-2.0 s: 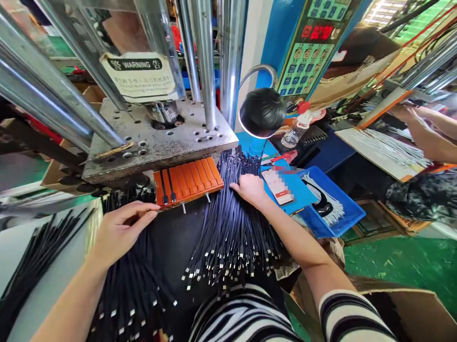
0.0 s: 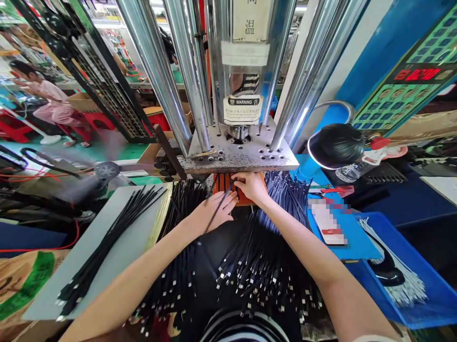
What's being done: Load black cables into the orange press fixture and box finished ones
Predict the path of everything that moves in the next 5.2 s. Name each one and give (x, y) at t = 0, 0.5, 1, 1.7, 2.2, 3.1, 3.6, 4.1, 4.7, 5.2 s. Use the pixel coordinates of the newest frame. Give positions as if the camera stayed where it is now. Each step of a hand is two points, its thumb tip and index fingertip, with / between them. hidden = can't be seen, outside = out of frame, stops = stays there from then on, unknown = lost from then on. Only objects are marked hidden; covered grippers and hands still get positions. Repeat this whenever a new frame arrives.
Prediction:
flat black cable: (215, 211) (222, 202) (229, 193) (230, 188) stops
flat black cable: (219, 205) (227, 198) (235, 192) (236, 188) stops
flat black cable: hidden hidden hidden hidden (194, 231) (230, 234) (255, 190) (253, 201) (251, 208) (243, 189)
flat black cable: hidden hidden hidden hidden hidden (279, 219) (262, 188) (265, 203) (267, 213) (249, 189)
left hand: (232, 216)/(237, 200) (239, 194)/(239, 182) (231, 173)/(226, 167) (171, 201)/(170, 204) (215, 197)/(217, 196) (262, 189)/(261, 191) (270, 150)/(257, 164) (255, 175)/(252, 169) (249, 212)/(253, 195) unknown
right hand: (235, 180)/(230, 178) (239, 169)/(239, 168) (243, 182)/(247, 182) (284, 198)/(287, 200) (280, 201)/(283, 204) (280, 192)/(283, 199) (250, 204)/(260, 213) (244, 176)/(251, 183) (247, 178)/(244, 178) (247, 181)/(252, 184)

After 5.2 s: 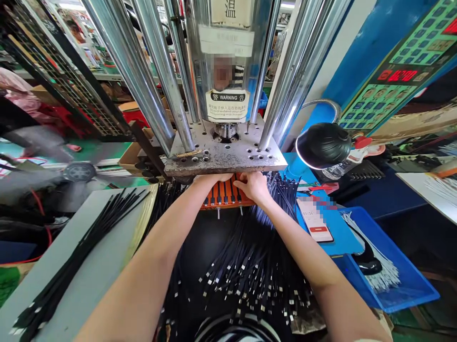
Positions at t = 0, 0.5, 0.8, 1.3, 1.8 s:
flat black cable: hidden hidden hidden (170, 223) (214, 203)
flat black cable: hidden hidden hidden (263, 206) (230, 198)
right hand: (237, 183)/(242, 186) (217, 193)/(226, 188) (258, 184)/(263, 189) (264, 201)/(264, 201) (228, 205)/(225, 210)

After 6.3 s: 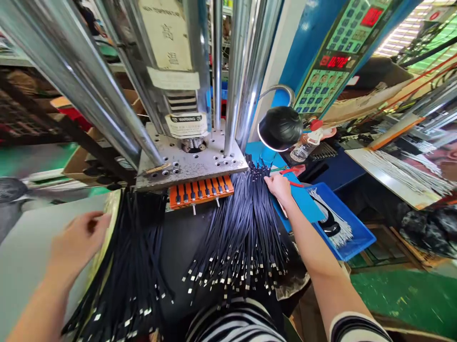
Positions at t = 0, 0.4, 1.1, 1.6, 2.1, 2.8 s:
flat black cable: hidden (96, 233) hidden (88, 262) (119, 247) (120, 245)
flat black cable: (273, 190) (279, 206) (91, 316) (117, 256) (131, 247) (131, 245)
left hand: (117, 214)/(107, 217) (114, 214)/(115, 220) (113, 226)/(120, 233) (93, 210)/(89, 226) (80, 234)/(69, 234) (98, 237)/(98, 236)
right hand: (266, 178)/(269, 185) (269, 189)/(269, 192) (142, 240)/(150, 247) (180, 252)/(190, 253) (205, 267)/(206, 263) (173, 214)/(165, 212)

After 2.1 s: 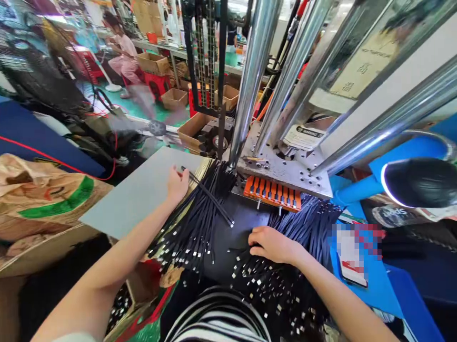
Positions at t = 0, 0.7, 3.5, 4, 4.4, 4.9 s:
flat black cable: (207, 193) (211, 192) (222, 185) stops
flat black cable: (210, 198) (214, 196) (223, 187) stops
bunch of black cables: hidden hidden hidden hidden (279, 184) (288, 229)
left hand: (187, 170)/(181, 166) (195, 178)/(194, 178) (246, 176)/(244, 173) (278, 168)/(269, 156) (302, 169)/(301, 166) (309, 228)/(298, 236)
right hand: (250, 250)/(250, 248) (254, 193)/(250, 189) (306, 204)/(302, 200) (287, 161)/(287, 158) (320, 167)/(311, 168) (394, 246)/(380, 250)

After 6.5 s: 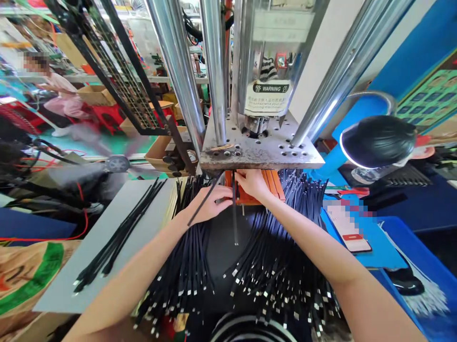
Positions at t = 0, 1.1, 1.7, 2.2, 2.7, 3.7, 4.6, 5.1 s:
flat black cable: (205, 199) (231, 187) stops
flat black cable: (235, 209) (237, 186) stops
flat black cable: hidden hidden (206, 210) (250, 217) (276, 189) (247, 203) (244, 186) (244, 188)
flat black cable: hidden hidden hidden (290, 218) (286, 188) (253, 206) (250, 186) (251, 187)
left hand: (231, 199)/(233, 199) (226, 176)/(224, 173) (218, 191)/(212, 195) (266, 197)/(260, 195) (286, 163)/(275, 170) (246, 200)/(249, 195) unknown
right hand: (235, 173)/(237, 181) (273, 181)/(274, 181) (287, 194)/(290, 199) (291, 193)/(292, 200) (277, 197)/(277, 202) (247, 172)/(247, 179) (255, 174)/(256, 174) (289, 197)/(291, 203)

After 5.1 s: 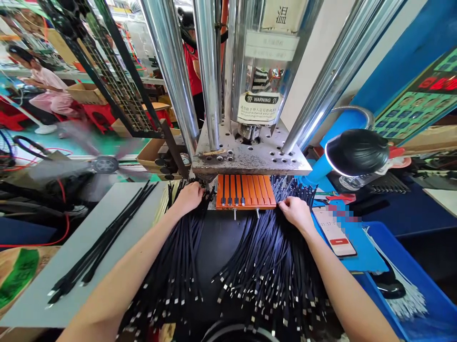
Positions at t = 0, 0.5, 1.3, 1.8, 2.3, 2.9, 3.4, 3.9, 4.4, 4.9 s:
flat black cable: hidden (210, 215) (242, 207) (252, 185) (256, 209) (250, 194) (248, 191) (248, 191) hidden hidden
flat black cable: hidden (270, 216) (264, 205) (257, 187) (265, 214) (256, 195) (254, 191) (254, 191) hidden hidden
flat black cable: hidden hidden hidden hidden hidden hidden hidden (199, 210) (217, 190) (250, 212)
left hand: (203, 190)/(202, 192) (221, 193)/(217, 199) (257, 176)/(258, 184) (275, 148)/(257, 156) (252, 208)/(257, 198) (256, 177)/(253, 174) unknown
right hand: (280, 202)/(282, 209) (266, 198)/(268, 201) (258, 195)/(258, 207) (242, 219)/(241, 222) (252, 177)/(250, 182) (255, 182)/(256, 184) (275, 193)/(279, 196) (287, 207)/(295, 217) (252, 209)/(250, 221) (252, 198)/(251, 213)

